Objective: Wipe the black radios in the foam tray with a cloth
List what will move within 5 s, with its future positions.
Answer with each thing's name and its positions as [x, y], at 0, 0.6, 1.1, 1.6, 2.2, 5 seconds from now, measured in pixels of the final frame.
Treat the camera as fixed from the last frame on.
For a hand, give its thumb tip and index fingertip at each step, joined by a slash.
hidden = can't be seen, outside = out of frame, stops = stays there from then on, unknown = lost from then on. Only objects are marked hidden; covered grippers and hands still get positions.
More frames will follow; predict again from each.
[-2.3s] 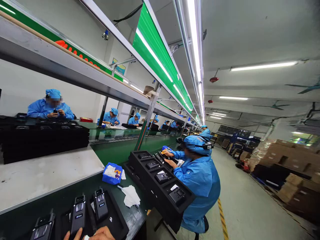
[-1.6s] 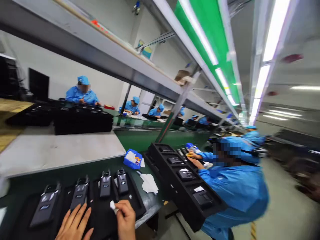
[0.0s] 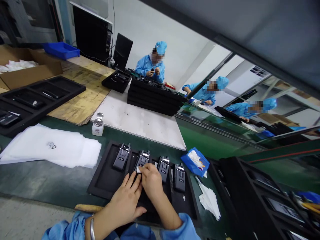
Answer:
small crumpled white cloth: [139, 169] [120, 156] [119, 155] [123, 162] [153, 183] [197, 188]
left hand: [147, 209]/[145, 183] [121, 189]/[121, 174] [119, 187]/[121, 173] [116, 187]/[120, 176] [97, 196]/[103, 190] [139, 176]/[138, 169]
right hand: [145, 168]/[138, 166] [123, 161]/[117, 159] [121, 160]/[116, 158] [130, 164]/[123, 164] [155, 188]/[155, 186] [209, 189]/[206, 185]

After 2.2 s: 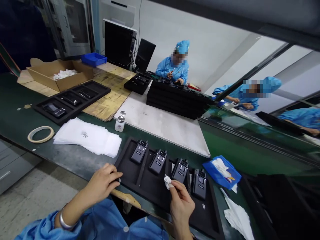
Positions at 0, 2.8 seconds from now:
small crumpled white cloth: [168, 182] [220, 199]
left hand: [118, 178]/[122, 175] [156, 169]/[155, 163]
right hand: [170, 185]/[170, 184] [236, 202]/[233, 198]

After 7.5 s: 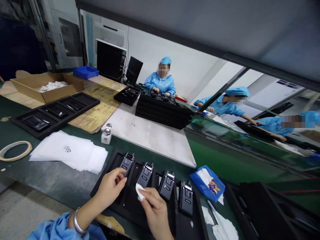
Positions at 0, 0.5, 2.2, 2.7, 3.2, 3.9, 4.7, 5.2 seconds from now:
black two-way radio: [126, 165] [126, 165] hidden hidden [124, 171] [121, 184] [121, 175] [124, 163]
folded white cloth: [140, 192] [109, 132] [171, 209] [174, 213] [172, 211] [124, 181] [149, 169] [187, 205]
left hand: [125, 179]/[126, 174] [116, 182]/[120, 180] unknown
right hand: [141, 196]/[137, 189] [115, 136]/[107, 132] [172, 214]/[168, 208] [175, 220]/[174, 211] [176, 221]/[171, 209] [132, 182]/[120, 180] [155, 174]/[145, 168] [189, 213]/[183, 200]

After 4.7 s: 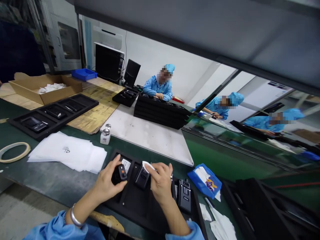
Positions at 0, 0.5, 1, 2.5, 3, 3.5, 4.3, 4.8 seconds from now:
black two-way radio: [120, 173] [124, 162] stops
black two-way radio: [142, 177] [145, 175] [148, 180] [144, 171] stops
black two-way radio: [166, 182] [166, 182] [166, 182] [170, 183] [181, 192] [181, 208] [173, 189] [176, 184]
black two-way radio: [185, 197] [185, 197] [185, 197] [185, 197] [185, 197] [185, 197] [185, 197] [196, 196]
folded white cloth: [147, 167] [185, 200] [187, 198] [215, 219] [216, 213] [187, 200] [234, 232] [245, 233]
left hand: [123, 177]/[119, 154] [147, 162]/[142, 145] [150, 187]/[151, 162] [170, 171]/[164, 152] [178, 198]/[183, 172] [173, 212]/[180, 186] [181, 176]/[176, 156] [204, 204]/[204, 174]
right hand: [153, 171]/[144, 166] [187, 208]/[180, 196] [189, 205]/[183, 195] [218, 230]/[212, 215] [219, 221]/[213, 209] [193, 205]/[182, 198] [237, 239]/[230, 224] outside/[240, 227]

